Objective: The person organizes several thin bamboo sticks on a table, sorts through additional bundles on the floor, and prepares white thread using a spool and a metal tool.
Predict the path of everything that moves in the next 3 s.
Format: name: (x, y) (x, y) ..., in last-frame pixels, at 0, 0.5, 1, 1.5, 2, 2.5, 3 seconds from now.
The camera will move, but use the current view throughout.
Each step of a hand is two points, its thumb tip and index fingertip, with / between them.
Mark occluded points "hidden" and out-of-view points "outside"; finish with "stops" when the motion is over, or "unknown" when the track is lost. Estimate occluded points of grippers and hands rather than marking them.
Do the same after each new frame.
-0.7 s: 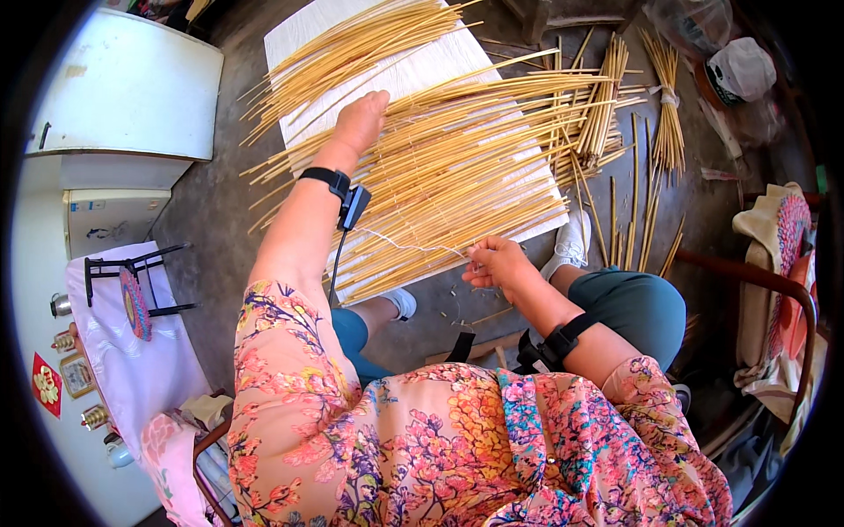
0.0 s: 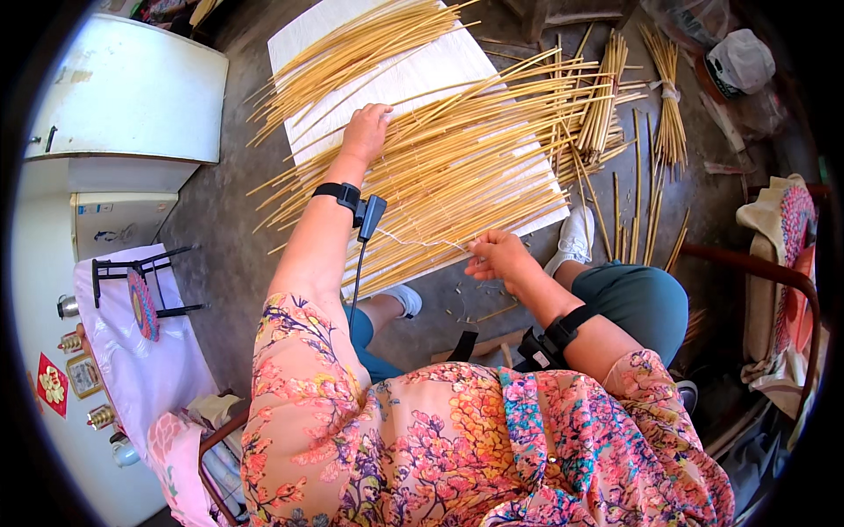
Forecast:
bunch of long thin bamboo sticks: (435, 179) (432, 179) (441, 182) (447, 180) (412, 209) (439, 211) (444, 204)
white thread: (422, 242) (416, 245) (425, 240) (433, 238) (400, 267) (421, 263) (430, 254)
left hand: (391, 123)/(389, 107) (398, 132)/(389, 113) (408, 143)/(397, 131) (411, 164)/(408, 130) (384, 200)/(372, 173) (424, 228)/(406, 178) (432, 223)/(412, 169)
right hand: (470, 242)/(473, 249) (467, 246)/(470, 254) (471, 242)/(475, 248) (474, 238)/(477, 243) (445, 265)/(448, 268) (459, 258)/(457, 260) (469, 240)/(463, 244)

